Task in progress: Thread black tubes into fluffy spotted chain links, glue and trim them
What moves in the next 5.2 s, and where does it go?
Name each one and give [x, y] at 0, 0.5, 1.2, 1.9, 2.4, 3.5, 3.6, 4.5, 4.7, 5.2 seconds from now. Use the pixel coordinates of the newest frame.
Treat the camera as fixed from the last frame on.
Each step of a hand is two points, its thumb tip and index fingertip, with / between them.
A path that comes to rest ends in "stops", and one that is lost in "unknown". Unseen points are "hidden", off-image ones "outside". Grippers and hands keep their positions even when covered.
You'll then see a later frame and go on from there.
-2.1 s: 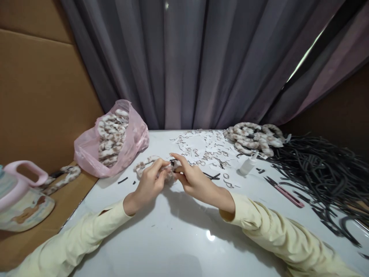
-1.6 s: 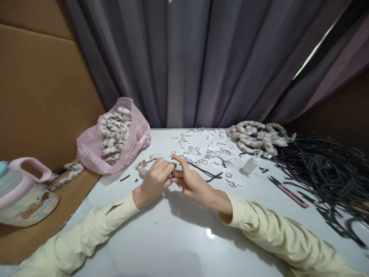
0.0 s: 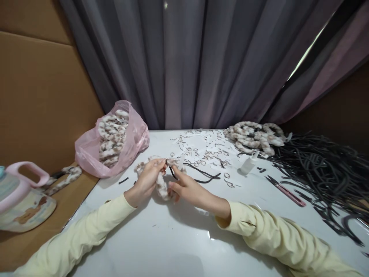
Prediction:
fluffy spotted chain link: [168, 181] [167, 183] [174, 193] [169, 182] [172, 174] [174, 196] [174, 195] [177, 197] [177, 198] [177, 195]
thin black tube: [172, 171] [175, 181] [180, 176] [169, 166] [170, 170] [179, 176] stops
left hand: [169, 159]/[167, 166] [170, 169]/[173, 168] [180, 174]/[178, 173] [170, 161]/[165, 170] [170, 161]/[166, 169] [174, 174]/[176, 174] [173, 176]/[177, 174] [177, 176]/[176, 176] [176, 174]/[176, 178] [175, 173]/[174, 175]
right hand: [169, 181]/[165, 168] [178, 177]/[181, 186] [185, 175]/[175, 182] [179, 179]/[170, 182] [169, 174]/[170, 178] [181, 170]/[178, 179] [180, 170]/[177, 178] [178, 179]/[182, 184] [177, 181]/[179, 183] [177, 179]/[174, 167]

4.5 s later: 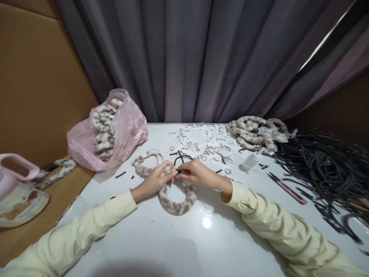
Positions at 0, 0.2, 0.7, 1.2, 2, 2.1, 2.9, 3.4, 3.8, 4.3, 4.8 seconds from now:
fluffy spotted chain link: [177, 193] [176, 194] [176, 191] [174, 186] [174, 186] [175, 186] [175, 190] [175, 193] [170, 188] [174, 183] [171, 185]
left hand: [177, 172]/[176, 171] [175, 170]/[176, 173] [175, 168]/[173, 171] [174, 165]/[174, 165] [174, 168]/[169, 171] [174, 168]/[172, 171] [176, 167]/[172, 175] [179, 171]/[172, 179] [175, 163]/[172, 171] [172, 161]/[170, 170] [173, 164]/[169, 171]
right hand: [178, 175]/[182, 179] [177, 176]/[179, 178] [176, 174]/[173, 162] [180, 172]/[173, 154] [181, 169]/[180, 167] [183, 170]/[179, 167] [185, 176]/[176, 166] [177, 173]/[180, 177] [179, 175]/[174, 173] [181, 168]/[181, 171] [184, 171]/[177, 170]

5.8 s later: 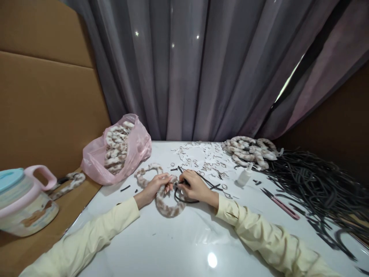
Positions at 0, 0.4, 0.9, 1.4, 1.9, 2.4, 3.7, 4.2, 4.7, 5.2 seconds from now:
fluffy spotted chain link: [171, 197] [172, 203] [185, 178] [192, 179] [191, 184] [193, 180] [199, 175] [202, 176] [200, 178] [197, 178]
thin black tube: [178, 191] [194, 170] [216, 174] [212, 179] [201, 176] [199, 177] [210, 162] [206, 170] [205, 177] [197, 172]
left hand: [175, 177]/[171, 184] [177, 187]/[178, 179] [196, 165]/[183, 171] [197, 170]/[198, 180] [196, 170]/[201, 180] [198, 165]/[202, 177] [194, 175]/[198, 176] [197, 177]/[201, 179] [190, 175]/[207, 172] [194, 170]/[196, 167]
right hand: [180, 184]/[180, 183] [192, 160]/[192, 161] [204, 164]/[203, 164] [202, 172]/[203, 172] [200, 172]/[200, 174] [200, 166]/[201, 170] [210, 162]/[205, 165] [205, 158]/[199, 164] [203, 165]/[196, 172] [208, 158]/[196, 150]

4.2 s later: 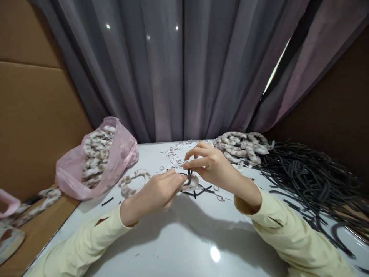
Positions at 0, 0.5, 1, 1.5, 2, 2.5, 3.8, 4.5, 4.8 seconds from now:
fluffy spotted chain link: [186, 183] [184, 185] [181, 185] [170, 180] [173, 175] [176, 190] [180, 192] [184, 183] [175, 183]
thin black tube: [190, 175] [191, 183] [181, 179] [176, 186] [176, 183] [190, 179] [182, 173] [179, 176] [175, 177]
left hand: [180, 185]/[184, 187] [172, 184]/[190, 179] [177, 177]/[180, 173] [173, 163]/[168, 169] [170, 171]/[171, 166] [174, 179]/[180, 177] [174, 176]/[178, 173] [175, 172]/[174, 175] [173, 162]/[170, 168]
right hand: [188, 162]/[181, 169] [188, 170]/[180, 178] [192, 162]/[177, 154] [178, 180]/[166, 173] [178, 179]/[184, 188] [193, 170]/[187, 179] [184, 175]/[182, 181] [181, 174]/[177, 180] [180, 170]/[175, 168]

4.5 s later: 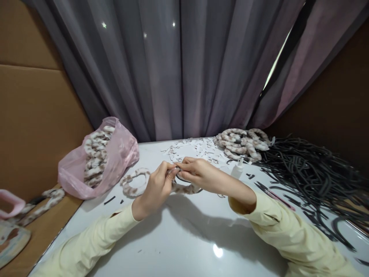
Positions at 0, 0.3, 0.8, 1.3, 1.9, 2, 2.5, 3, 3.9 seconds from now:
fluffy spotted chain link: [184, 181] [175, 180] [179, 168] [176, 172] [179, 193] [180, 191] [177, 180] [177, 176] [172, 187]
thin black tube: [179, 174] [175, 175] [174, 171] [177, 179] [181, 181] [181, 181] [175, 176] [172, 174] [177, 173]
left hand: [175, 169]/[174, 172] [173, 160]/[170, 166] [170, 161]/[170, 164] [169, 169]/[177, 173] [175, 176]/[181, 180] [176, 177]/[183, 178] [173, 159]/[173, 162] [173, 160]/[172, 160] [176, 167]/[176, 169]
right hand: [181, 171]/[177, 177] [180, 167]/[175, 166] [173, 168]/[175, 177] [184, 178]/[184, 184] [192, 175]/[182, 185] [192, 176]/[184, 186] [188, 168]/[176, 168] [172, 169]/[173, 174] [191, 166]/[179, 171]

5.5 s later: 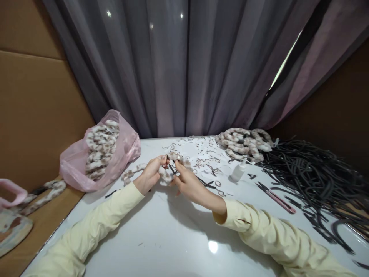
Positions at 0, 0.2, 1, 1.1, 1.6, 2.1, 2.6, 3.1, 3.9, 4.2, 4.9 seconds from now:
fluffy spotted chain link: [174, 168] [175, 169] [175, 176] [175, 177] [173, 181] [177, 183] [174, 174] [174, 168] [177, 173] [179, 179] [178, 176]
thin black tube: [172, 168] [173, 168] [179, 181] [179, 181] [177, 172] [181, 174] [175, 175] [174, 166] [180, 169] [182, 171] [181, 166]
right hand: [171, 177]/[168, 160] [174, 169]/[168, 164] [177, 173]/[180, 181] [181, 175]/[181, 180] [187, 168]/[179, 172] [187, 169]/[179, 173] [186, 175]/[173, 175] [173, 167]/[173, 175] [190, 166]/[183, 170] [188, 165]/[182, 171] [193, 157]/[183, 152]

